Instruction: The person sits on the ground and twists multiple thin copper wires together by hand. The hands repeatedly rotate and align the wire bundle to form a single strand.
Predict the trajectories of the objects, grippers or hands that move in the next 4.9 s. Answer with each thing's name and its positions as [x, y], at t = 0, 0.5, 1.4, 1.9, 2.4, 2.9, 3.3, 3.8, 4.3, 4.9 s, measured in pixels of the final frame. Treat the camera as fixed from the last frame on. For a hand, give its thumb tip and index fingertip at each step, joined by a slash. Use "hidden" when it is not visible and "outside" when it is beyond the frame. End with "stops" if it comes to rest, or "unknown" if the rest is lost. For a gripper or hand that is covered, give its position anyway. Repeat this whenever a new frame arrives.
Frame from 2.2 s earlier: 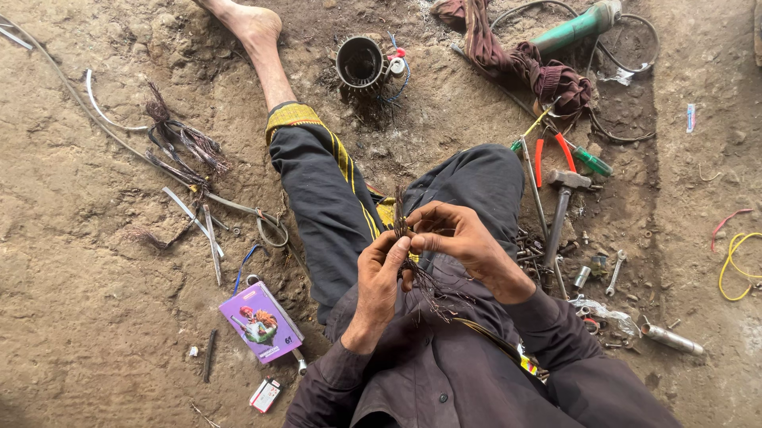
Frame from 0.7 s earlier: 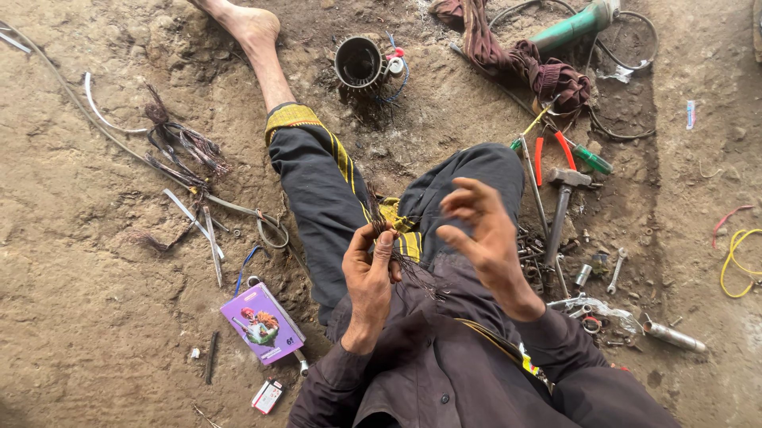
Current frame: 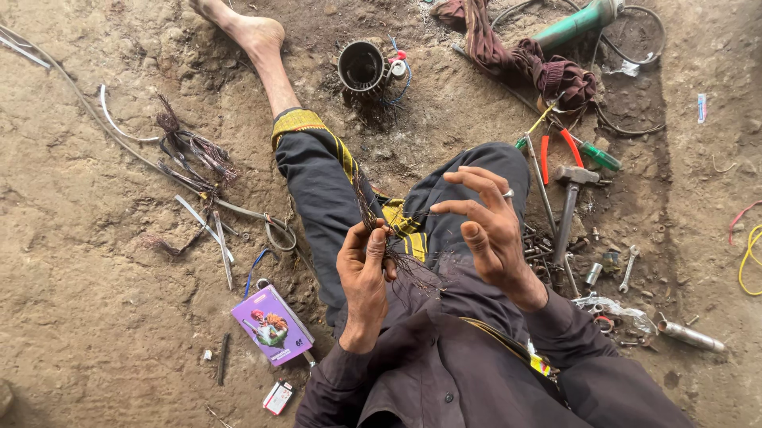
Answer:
bundle of thin dark copper wires: [380, 238] [378, 238] [388, 238] [398, 244] [400, 236] [381, 181] [379, 178] [375, 196] [376, 201] [379, 212]
left hand: [377, 234]/[382, 224] [377, 233]/[382, 223] [385, 234]/[391, 227] [400, 242]/[403, 238] [402, 235]/[405, 231] [385, 183]/[390, 178] [382, 180]/[387, 176] [380, 195]/[387, 192] [383, 197]/[392, 195] [390, 211]/[400, 207]
right hand: [468, 227]/[437, 207] [443, 242]/[434, 228] [446, 272]/[437, 253] [423, 260]/[420, 244] [419, 228]/[417, 223] [402, 170]/[398, 162] [401, 165]/[398, 160] [406, 182]/[401, 179] [409, 189]/[401, 169] [422, 182]/[411, 181]

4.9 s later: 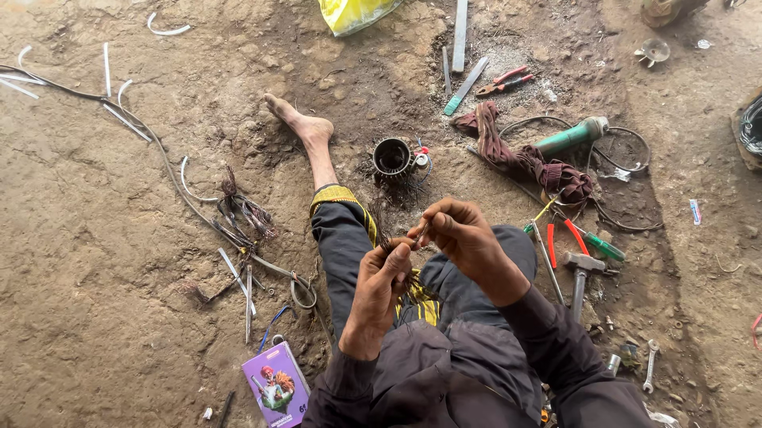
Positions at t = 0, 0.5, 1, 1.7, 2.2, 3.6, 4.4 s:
bundle of thin dark copper wires: [392, 250] [388, 268] [376, 266] [388, 272] [395, 275] [389, 285] [388, 288]
left hand: [404, 250]/[415, 249] [411, 261]/[412, 256] [386, 255]/[390, 250] [407, 267]/[413, 262] [412, 273]/[422, 275] [410, 276]/[411, 279] [409, 277]/[410, 281]
right hand: [441, 219]/[429, 217] [448, 234]/[436, 219] [442, 253]/[435, 250] [422, 253]/[418, 247] [429, 250]/[427, 247] [436, 264]/[431, 260] [436, 266]/[431, 262]

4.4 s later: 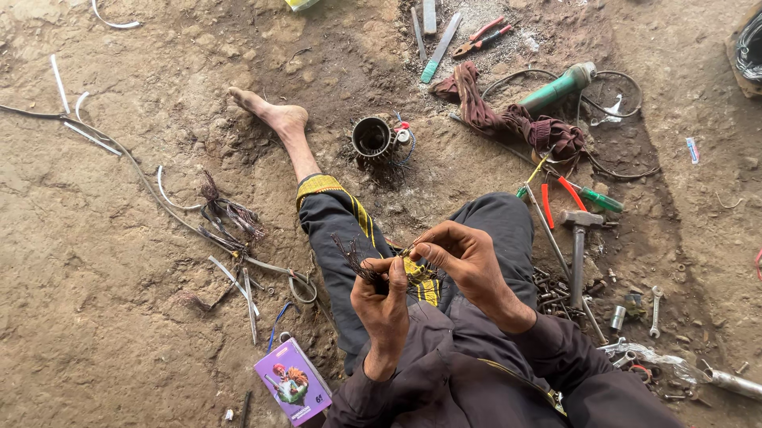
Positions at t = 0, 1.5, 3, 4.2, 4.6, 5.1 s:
bundle of thin dark copper wires: [377, 278] [400, 292] [382, 277] [386, 274] stops
left hand: [399, 264]/[401, 268] [421, 275]/[410, 271] [406, 267]/[407, 264] [409, 267]/[411, 259] [410, 267]/[411, 260] [404, 263]/[409, 258]
right hand: [425, 249]/[419, 245] [425, 258]/[420, 250] [425, 265]/[425, 220] [434, 254]/[432, 234] [438, 250]/[433, 235] [437, 248]/[431, 239]

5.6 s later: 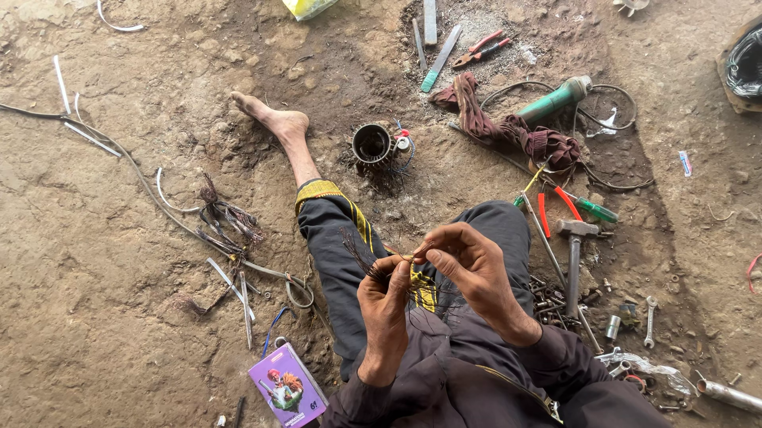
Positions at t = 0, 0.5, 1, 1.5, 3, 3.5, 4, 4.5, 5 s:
bundle of thin dark copper wires: [382, 275] [386, 279] [401, 283] [395, 281] [389, 278] [389, 278] [383, 273] [341, 270] [333, 271]
left hand: [402, 268]/[407, 262] [415, 268]/[413, 264] [427, 272]/[423, 269] [424, 270]/[421, 267] [417, 266]/[415, 262] [418, 267]/[416, 264] [412, 261]/[411, 260] [364, 251]/[365, 247] [358, 254]/[359, 250]
right hand: [434, 254]/[430, 239] [449, 285]/[442, 259] [438, 264]/[435, 236] [434, 282]/[432, 237] [439, 272]/[440, 237] [437, 274]/[442, 229] [438, 265]/[435, 243] [460, 253]/[456, 232] [455, 258]/[450, 236]

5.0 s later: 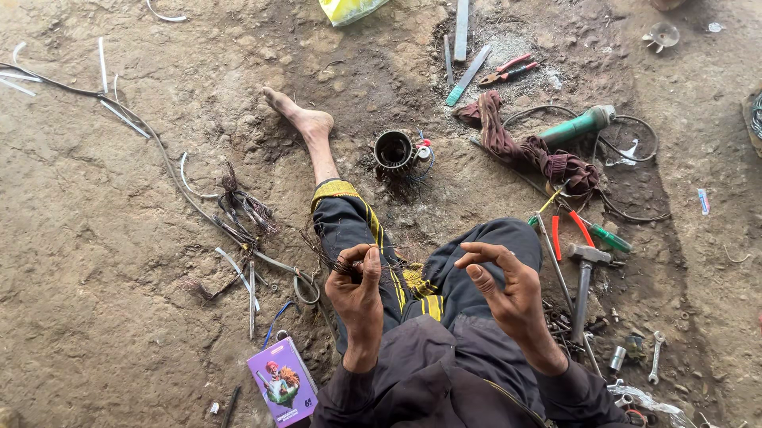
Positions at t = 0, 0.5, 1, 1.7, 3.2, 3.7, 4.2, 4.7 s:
bundle of thin dark copper wires: [346, 269] [366, 272] [392, 277] [402, 279] [418, 260] [406, 258] [422, 261] [423, 262]
left hand: [373, 255]/[374, 251] [393, 259]/[392, 255] [420, 266]/[420, 264] [430, 274]/[428, 268] [426, 265]/[429, 257] [408, 257]/[419, 253] [428, 267]/[433, 255] [425, 267]/[433, 256]
right hand: [470, 269]/[467, 246] [467, 270]/[462, 249] [454, 274]/[453, 248] [445, 258]/[432, 244] [443, 257]/[439, 250] [441, 292]/[443, 285] [458, 251]/[445, 236] [440, 256]/[435, 251]

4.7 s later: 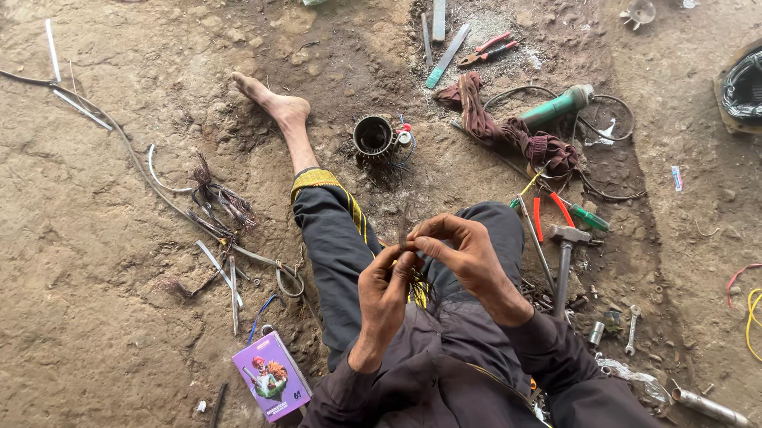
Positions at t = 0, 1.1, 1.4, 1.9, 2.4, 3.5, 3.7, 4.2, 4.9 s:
bundle of thin dark copper wires: [405, 251] [395, 257] [389, 255] [402, 259] [392, 260] [387, 263] stops
left hand: [407, 256]/[415, 243] [403, 257]/[409, 249] [399, 254]/[403, 247] [416, 257]/[415, 252] [404, 253]/[408, 250] [390, 253]/[398, 253] stops
right hand: [422, 244]/[417, 239] [431, 238]/[419, 237] [427, 245]/[421, 241] [420, 258]/[423, 252] [449, 233]/[457, 212] [439, 238]/[435, 230] [438, 237]/[434, 226] [429, 228]/[424, 213] [432, 225]/[430, 204]

